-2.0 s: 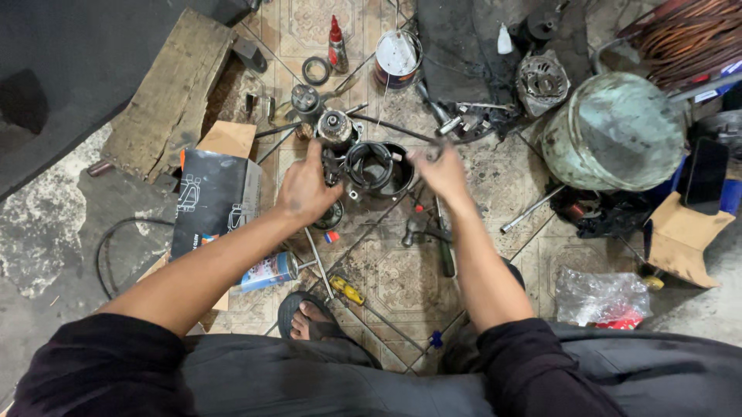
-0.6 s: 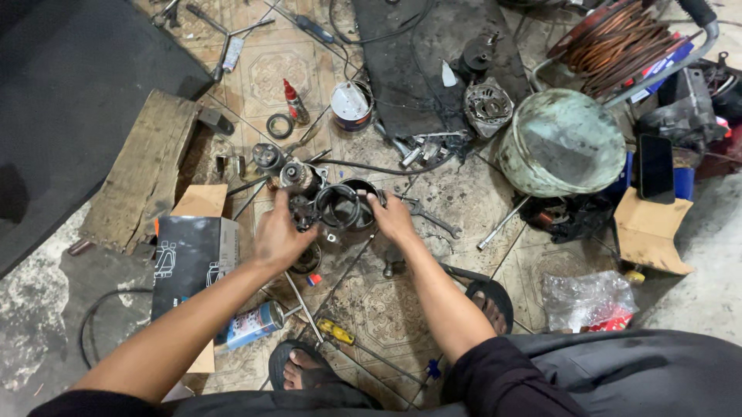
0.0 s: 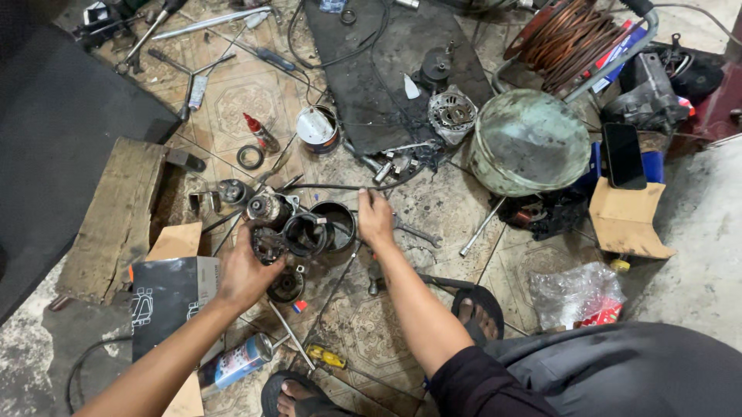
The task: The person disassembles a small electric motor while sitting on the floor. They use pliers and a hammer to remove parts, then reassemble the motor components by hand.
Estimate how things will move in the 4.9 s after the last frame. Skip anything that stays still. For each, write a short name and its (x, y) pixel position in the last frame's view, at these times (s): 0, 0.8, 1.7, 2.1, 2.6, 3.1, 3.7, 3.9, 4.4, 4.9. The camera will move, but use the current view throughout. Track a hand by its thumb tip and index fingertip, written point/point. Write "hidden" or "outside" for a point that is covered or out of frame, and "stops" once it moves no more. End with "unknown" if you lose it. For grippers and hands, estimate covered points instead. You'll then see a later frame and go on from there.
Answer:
small silver pliers: (371, 199) (355, 188) (276, 252) (278, 249) (280, 244) (284, 251) (279, 256) (280, 256) (279, 255) (274, 259)
left hand: (283, 258)/(257, 224) (289, 254)/(271, 221) (274, 256)/(258, 221) (276, 256)/(258, 225) (276, 260)/(256, 225) (276, 259)/(254, 225) (274, 263)/(247, 226) (274, 264)/(247, 227) (271, 262)/(249, 223) (275, 258)/(244, 231)
right hand: (361, 185)/(361, 186) (348, 186)/(354, 183) (274, 263)/(277, 253) (276, 258)/(280, 250) (278, 257)/(285, 247) (281, 263)/(284, 250) (277, 267)/(276, 253) (277, 267)/(276, 251) (276, 264)/(278, 249) (273, 262)/(274, 248)

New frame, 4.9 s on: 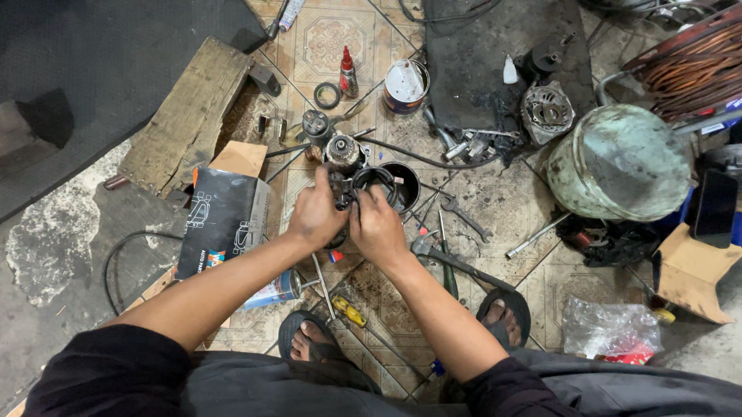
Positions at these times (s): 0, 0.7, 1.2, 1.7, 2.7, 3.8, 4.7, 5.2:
small silver pliers: (355, 203) (357, 199) (361, 187) (364, 180) (374, 179) (415, 166) (393, 181) (424, 201)
left hand: (350, 202)/(328, 166) (352, 200)/(327, 167) (345, 203)/(326, 163) (346, 204)/(330, 163) (348, 204)/(342, 164) (343, 199)/(336, 163) (346, 199)/(339, 179) (364, 211)/(355, 202)
right hand: (353, 205)/(357, 192) (355, 200)/(359, 193) (358, 197)/(364, 194) (360, 196)/(364, 189) (374, 197)/(381, 195) (410, 174)/(409, 154) (387, 189)/(391, 178) (393, 199)/(392, 194)

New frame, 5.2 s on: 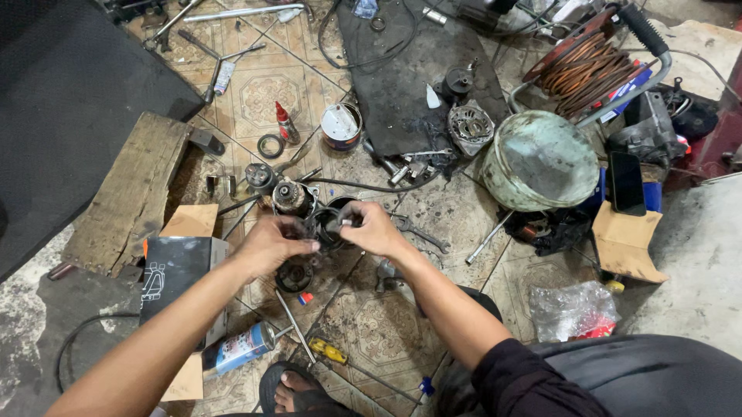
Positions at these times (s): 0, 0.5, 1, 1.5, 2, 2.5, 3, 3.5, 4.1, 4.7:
black cylindrical motor housing: (329, 227) (327, 237) (323, 234) (322, 232) (325, 231) (321, 232) (325, 235) (345, 231) (343, 234) (336, 233)
round metal brush holder plate: (294, 229) (302, 230) (306, 230) (306, 231) (313, 231) (313, 232) (317, 234) (337, 230) (328, 232) (319, 232)
small silver pliers: (372, 227) (404, 240) stops
left hand: (315, 249)/(306, 242) (315, 247)/(298, 211) (318, 252)/(293, 209) (322, 251)/(296, 216) (326, 250)/(304, 216) (323, 251)/(307, 215) (323, 255)/(310, 218) (339, 251)/(329, 208) (333, 256)/(330, 214) (328, 253)/(321, 210)
right hand: (343, 231)/(341, 227) (333, 241)/(329, 240) (338, 234)/(328, 229) (326, 236)/(324, 232) (329, 235)/(327, 234) (331, 240)/(329, 238) (329, 243)/(327, 236) (405, 187)/(402, 182) (375, 237)/(383, 233) (343, 216)/(336, 206)

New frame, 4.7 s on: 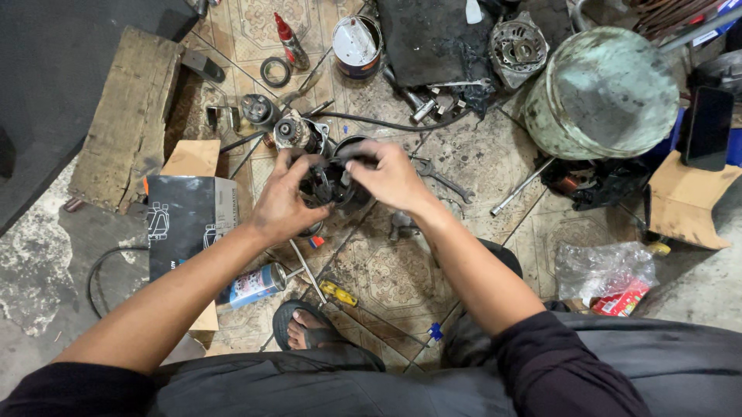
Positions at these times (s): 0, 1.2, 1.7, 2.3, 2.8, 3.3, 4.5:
round metal brush holder plate: (320, 184) (311, 182) (306, 183) (290, 173) (293, 173) (293, 168) (296, 174)
small silver pliers: (418, 194) (418, 194) (419, 189) (420, 185) (362, 129) (330, 135) (339, 156)
left hand: (330, 208)/(322, 158) (327, 203)/(313, 155) (316, 192)/(314, 170) (304, 177)/(300, 153) (302, 176)/(300, 153) (303, 176)/(302, 153) (317, 181)/(311, 157)
right hand: (350, 165)/(341, 153) (331, 186)/(328, 173) (339, 185)/(333, 171) (418, 199)/(428, 189) (353, 146)/(353, 133) (313, 146)/(323, 124) (328, 163)/(329, 162)

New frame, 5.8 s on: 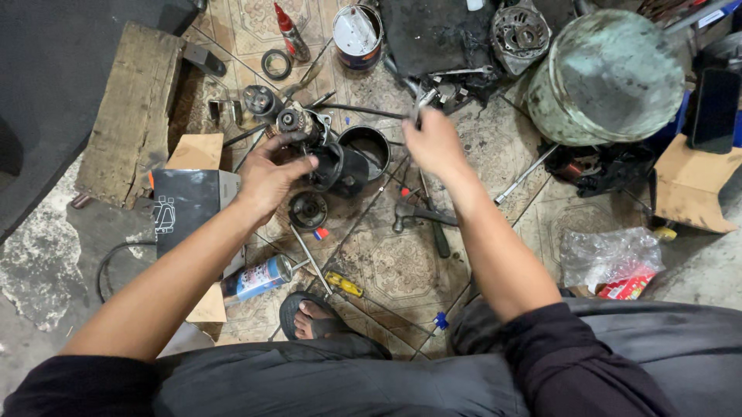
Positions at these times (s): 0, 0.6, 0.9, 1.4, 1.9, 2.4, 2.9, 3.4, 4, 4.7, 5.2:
black cylindrical motor housing: (341, 169) (340, 189) (333, 183) (329, 187) (334, 177) (338, 176) (333, 174) (335, 171) (337, 169) (333, 172) (323, 176)
round metal brush holder plate: (297, 156) (345, 186) (330, 174) (327, 179) (332, 169) (336, 171) (329, 170) (331, 167) (333, 162) (331, 167) (323, 172)
left hand: (315, 164)/(306, 138) (347, 215)/(345, 160) (338, 204)/(321, 149) (317, 212)/(311, 164) (333, 200)/(324, 153) (338, 204)/(319, 151) (335, 201)/(312, 164) (338, 196)/(318, 157) (326, 193)/(319, 147) (337, 198)/(310, 149) (304, 184)/(276, 146)
right hand: (403, 118)/(410, 119) (394, 139)/(397, 127) (361, 204)/(338, 177) (345, 193)/(351, 192) (357, 191)/(355, 182) (354, 197)/(349, 177) (341, 175)/(323, 149) (347, 160)/(329, 141) (326, 186)/(351, 178) (352, 189)/(319, 140) (340, 196)/(313, 148)

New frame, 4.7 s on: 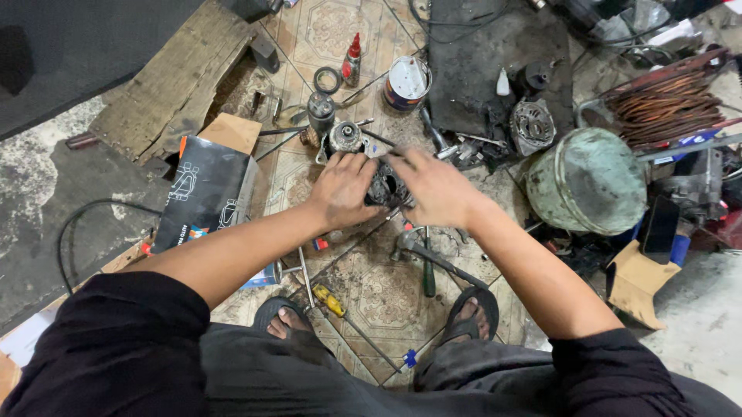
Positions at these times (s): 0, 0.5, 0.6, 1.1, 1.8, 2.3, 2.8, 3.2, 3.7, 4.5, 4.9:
black cylindrical motor housing: (387, 188) (380, 188) (376, 186) (354, 119) (324, 137) (334, 139) (355, 141) (337, 142) (331, 140) (321, 135) (320, 132)
round metal brush holder plate: (388, 183) (382, 185) (380, 181) (369, 103) (332, 125) (340, 128) (354, 128) (335, 132) (329, 132) (320, 131) (320, 127)
starter motor body with armature: (345, 140) (345, 140) (345, 140) (345, 140) (345, 140) (345, 140) (347, 160) (339, 155) (335, 154) hidden hidden
left hand: (381, 212)/(371, 162) (360, 190)/(344, 150) (335, 156)/(322, 137) (284, 117)/(282, 111) (280, 124)/(278, 116) (287, 126)/(285, 120) (382, 158)/(324, 134) (350, 173)/(326, 120) (321, 176)/(306, 101) (342, 147)/(311, 103) (340, 147)/(310, 100)
right hand: (406, 207)/(393, 156) (391, 210)/(381, 162) (392, 209)/(385, 155) (366, 139)/(381, 58) (330, 151)/(351, 104) (352, 166)/(361, 91) (379, 139)/(368, 127) (376, 172)/(364, 165) (382, 119)/(385, 85) (344, 136)/(331, 130) (350, 137)/(337, 130)

